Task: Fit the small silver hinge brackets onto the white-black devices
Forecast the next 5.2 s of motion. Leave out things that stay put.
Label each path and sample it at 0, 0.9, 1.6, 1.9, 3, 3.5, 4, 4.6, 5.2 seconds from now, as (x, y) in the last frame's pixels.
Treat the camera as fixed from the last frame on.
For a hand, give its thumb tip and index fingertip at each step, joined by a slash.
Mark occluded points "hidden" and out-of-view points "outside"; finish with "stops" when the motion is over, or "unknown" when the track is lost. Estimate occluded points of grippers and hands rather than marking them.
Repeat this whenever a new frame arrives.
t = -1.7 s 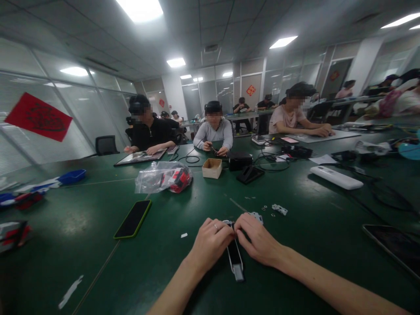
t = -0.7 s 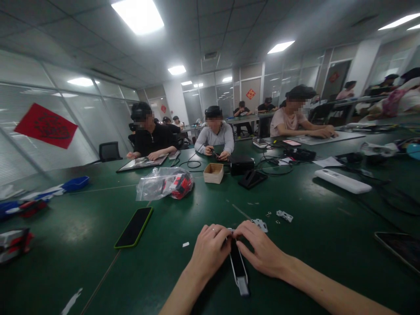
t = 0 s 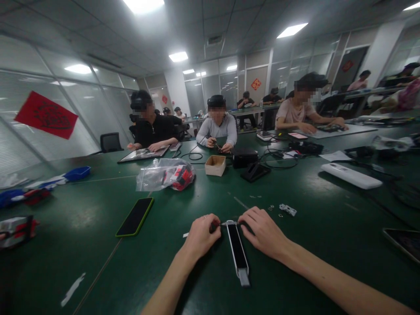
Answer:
right hand: (244, 224)/(239, 224) (242, 223)/(239, 224) (279, 201)/(277, 205) (282, 210)/(281, 212) (278, 211)/(282, 214) (277, 210)/(281, 213) (280, 212)/(282, 214) (278, 211)/(282, 213) (271, 204)/(272, 207)

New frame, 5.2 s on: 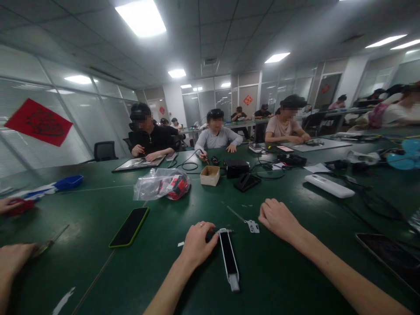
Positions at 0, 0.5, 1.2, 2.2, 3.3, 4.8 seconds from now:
left hand: (217, 234)/(216, 230) (228, 242)/(230, 237) (216, 236)/(220, 235) stops
right hand: (261, 212)/(262, 216) (230, 238)/(227, 243) (232, 235)/(229, 238) (235, 231)/(233, 233) (235, 231)/(232, 233) (233, 233)/(231, 232)

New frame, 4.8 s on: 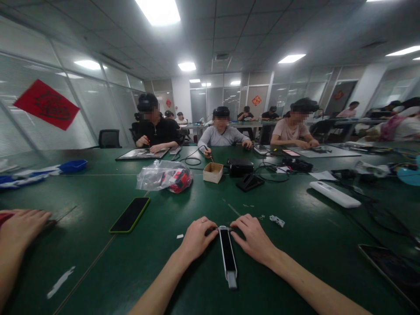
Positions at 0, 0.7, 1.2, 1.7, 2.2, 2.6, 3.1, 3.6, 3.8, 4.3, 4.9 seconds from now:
right hand: (233, 231)/(231, 229) (263, 210)/(264, 210) (281, 218)/(281, 221) (279, 223)/(280, 225) (257, 223)/(259, 223) (251, 230)/(252, 229) (252, 230)/(254, 230) (255, 227)/(254, 226) (255, 227)/(255, 226) (255, 226)/(256, 226) (260, 228)/(257, 225)

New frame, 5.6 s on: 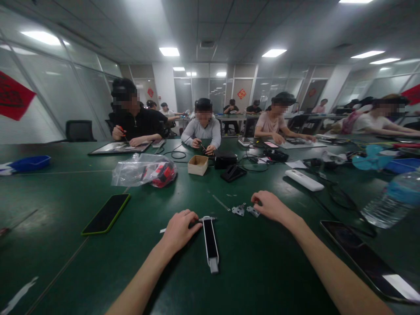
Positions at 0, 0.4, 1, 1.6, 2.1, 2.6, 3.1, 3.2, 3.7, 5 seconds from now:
small silver hinge bracket: (253, 211) (253, 211) (250, 207) (206, 219) (194, 219) (194, 221) (195, 223) (195, 223) stops
left hand: (200, 224)/(198, 223) (200, 224)/(198, 223) (200, 225)/(199, 222) (206, 219)/(206, 220) (193, 216)/(194, 214) (194, 217)/(194, 216) (196, 218)/(196, 218) (196, 218)/(196, 218) (196, 220)/(194, 220) (196, 225)/(198, 225)
right hand: (255, 205)/(253, 204) (255, 206)/(250, 205) (253, 210)/(255, 212) (214, 226)/(205, 226) (218, 219)/(215, 220) (217, 220)/(214, 220) (216, 221)/(214, 222) (216, 221)/(214, 222) (216, 221)/(214, 223) (224, 213)/(222, 211)

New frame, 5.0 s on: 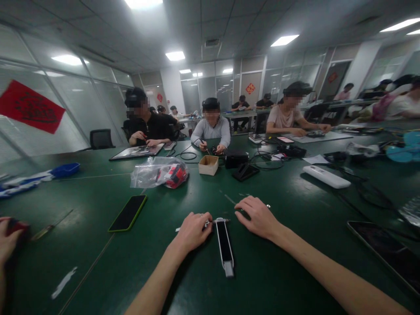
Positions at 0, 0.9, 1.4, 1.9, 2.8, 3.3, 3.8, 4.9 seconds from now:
right hand: (238, 212)/(236, 210) (242, 211)/(238, 213) (234, 219)/(228, 219) (233, 221)/(232, 221) (232, 222)/(230, 223) (255, 201)/(251, 200) (258, 205)/(253, 204) (232, 217)/(231, 220)

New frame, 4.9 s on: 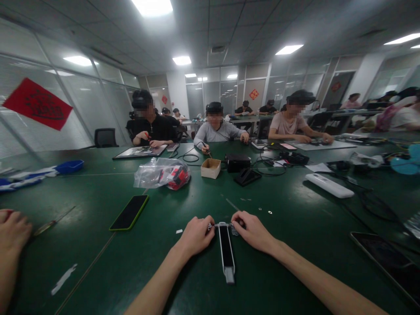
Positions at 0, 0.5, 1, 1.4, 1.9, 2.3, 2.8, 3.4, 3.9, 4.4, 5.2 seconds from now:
left hand: (213, 228)/(214, 228) (213, 228)/(214, 228) (213, 227)/(214, 227) (212, 227)/(214, 226) (209, 222)/(210, 222) (210, 221)/(213, 217) (211, 221)/(213, 219) (224, 232)/(224, 228) (227, 231)/(226, 230) (226, 230)/(228, 228) (212, 227)/(212, 226)
right hand: (233, 222)/(232, 224) (233, 225)/(231, 225) (233, 226)/(230, 225) (250, 212)/(247, 210) (272, 215)/(273, 218) (251, 220)/(251, 221) (248, 225)/(245, 225) (233, 225)/(230, 228) (229, 230)/(226, 231) (229, 231)/(227, 231) (236, 224)/(233, 225)

